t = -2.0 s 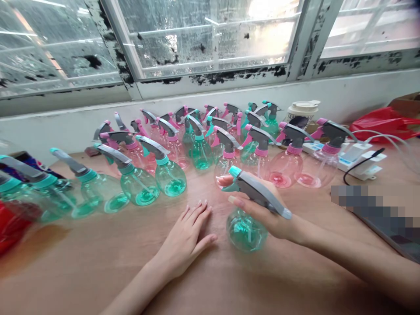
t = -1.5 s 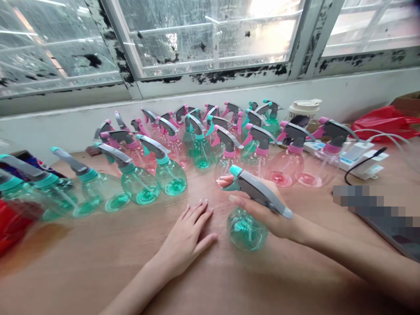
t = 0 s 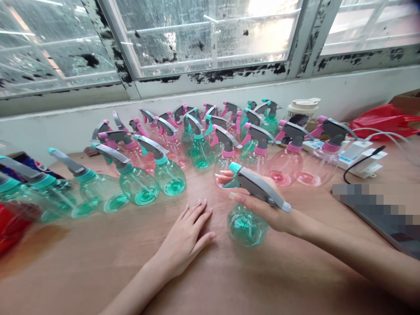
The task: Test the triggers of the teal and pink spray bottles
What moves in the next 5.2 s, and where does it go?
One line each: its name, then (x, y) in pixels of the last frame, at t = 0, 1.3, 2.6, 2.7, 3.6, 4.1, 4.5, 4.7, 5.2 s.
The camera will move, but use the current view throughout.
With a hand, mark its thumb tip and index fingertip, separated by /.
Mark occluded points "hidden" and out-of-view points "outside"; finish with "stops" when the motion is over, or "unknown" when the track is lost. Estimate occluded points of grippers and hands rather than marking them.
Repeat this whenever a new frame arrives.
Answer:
teal spray bottle: (249, 208) (249, 208) (229, 201) (218, 193) (195, 169) stops
pink spray bottle: (227, 157) (227, 157) (227, 157) (227, 157) (227, 157) (227, 157) (226, 160) (224, 161) (226, 167)
left hand: (215, 234)/(214, 211) (216, 235)/(212, 210) (207, 227)/(202, 211) (202, 225)/(196, 213) stops
right hand: (231, 197)/(222, 182) (230, 199)/(224, 177) (228, 222)/(237, 190) (215, 212)/(224, 181) (194, 178)/(201, 158) (226, 168)/(229, 163) (223, 164)/(232, 148) (218, 162)/(225, 152) (223, 170)/(230, 160)

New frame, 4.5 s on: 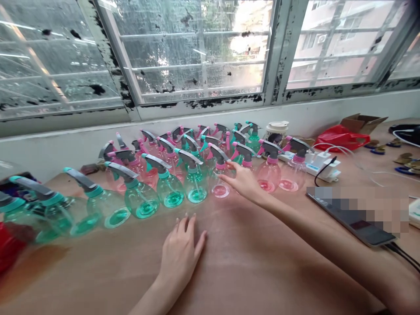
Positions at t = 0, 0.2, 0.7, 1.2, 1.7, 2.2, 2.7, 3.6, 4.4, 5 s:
pink spray bottle: (220, 172) (219, 173) (221, 178) (229, 235) (234, 248) (248, 229) (245, 202) stops
left hand: (199, 231)/(196, 217) (199, 232)/(196, 219) (199, 233)/(195, 220) (231, 264)/(219, 218) (234, 283)/(231, 236) (234, 283)/(225, 227) (231, 279)/(225, 227) (229, 275)/(226, 228) (230, 274)/(226, 229) unknown
right hand: (218, 175)/(225, 162) (214, 174)/(219, 166) (219, 181)/(224, 172) (230, 249)/(236, 227) (213, 245)/(208, 213) (233, 215)/(230, 207) (231, 188)/(229, 186) (232, 191)/(224, 181) (232, 191)/(227, 183) (231, 190)/(238, 194)

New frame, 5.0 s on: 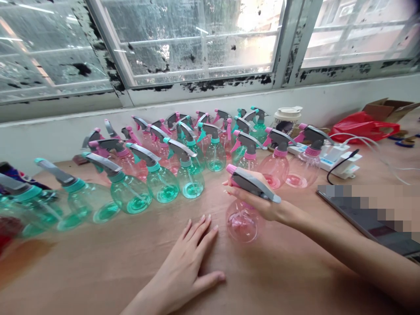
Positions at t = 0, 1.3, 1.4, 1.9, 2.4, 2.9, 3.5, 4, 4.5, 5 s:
right hand: (228, 189)/(237, 194) (228, 194)/(223, 188) (227, 194)/(223, 189) (228, 196)/(233, 197) (228, 197)/(220, 186) (229, 196)/(218, 178) (226, 195)/(230, 196) (227, 197)/(221, 187) (227, 198)/(223, 189) (227, 197)/(227, 193)

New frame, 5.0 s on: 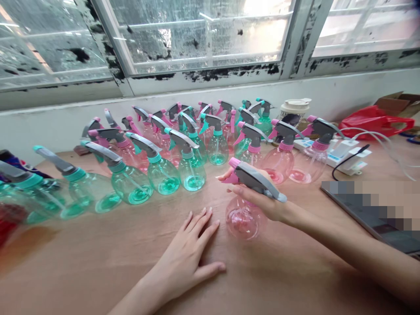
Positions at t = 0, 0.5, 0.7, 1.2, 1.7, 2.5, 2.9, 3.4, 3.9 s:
pink spray bottle: (245, 204) (245, 205) (245, 206) (245, 213) (233, 192) (219, 161) (221, 158) stops
pink spray bottle: (252, 151) (252, 151) (252, 151) (252, 151) (252, 151) (252, 151) (252, 151) (255, 157) (235, 226)
right hand: (230, 190)/(229, 186) (229, 191)/(228, 185) (227, 195)/(220, 170) (240, 215)/(237, 172) (237, 213)/(243, 184) (220, 174)/(225, 153) (256, 161)/(258, 163) (245, 164)/(254, 152) (225, 251)/(239, 218)

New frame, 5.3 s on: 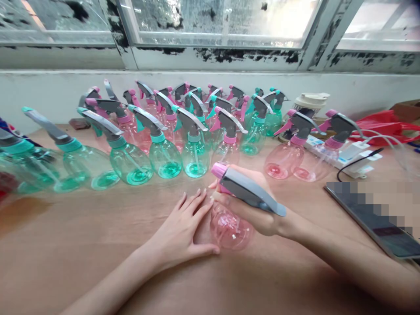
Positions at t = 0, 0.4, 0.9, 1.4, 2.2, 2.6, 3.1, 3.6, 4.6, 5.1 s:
pink spray bottle: (235, 213) (237, 213) (233, 211) (236, 209) (239, 207) (238, 209) (237, 205) stops
right hand: (218, 196)/(229, 200) (220, 202)/(212, 182) (218, 201)/(211, 188) (218, 193)/(222, 192) (222, 195)/(214, 182) (223, 194)/(215, 178) (223, 193)/(218, 186) (219, 190)/(229, 197) (223, 194)/(218, 185) (223, 192)/(222, 187)

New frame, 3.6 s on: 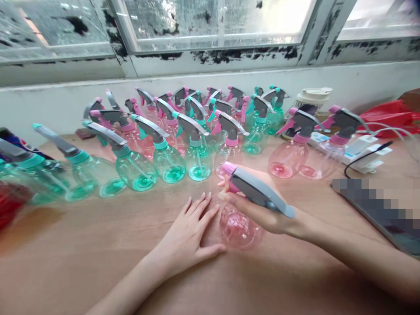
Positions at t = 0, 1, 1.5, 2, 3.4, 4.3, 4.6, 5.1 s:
pink spray bottle: (243, 212) (245, 211) (244, 211) (245, 215) (244, 213) (243, 213) (242, 214) (273, 190)
right hand: (223, 195)/(234, 201) (228, 198)/(223, 190) (227, 196)/(226, 191) (227, 196)/(244, 207) (228, 194)/(239, 202) (223, 216)/(216, 185) (225, 229)/(225, 179) (271, 191)/(269, 175)

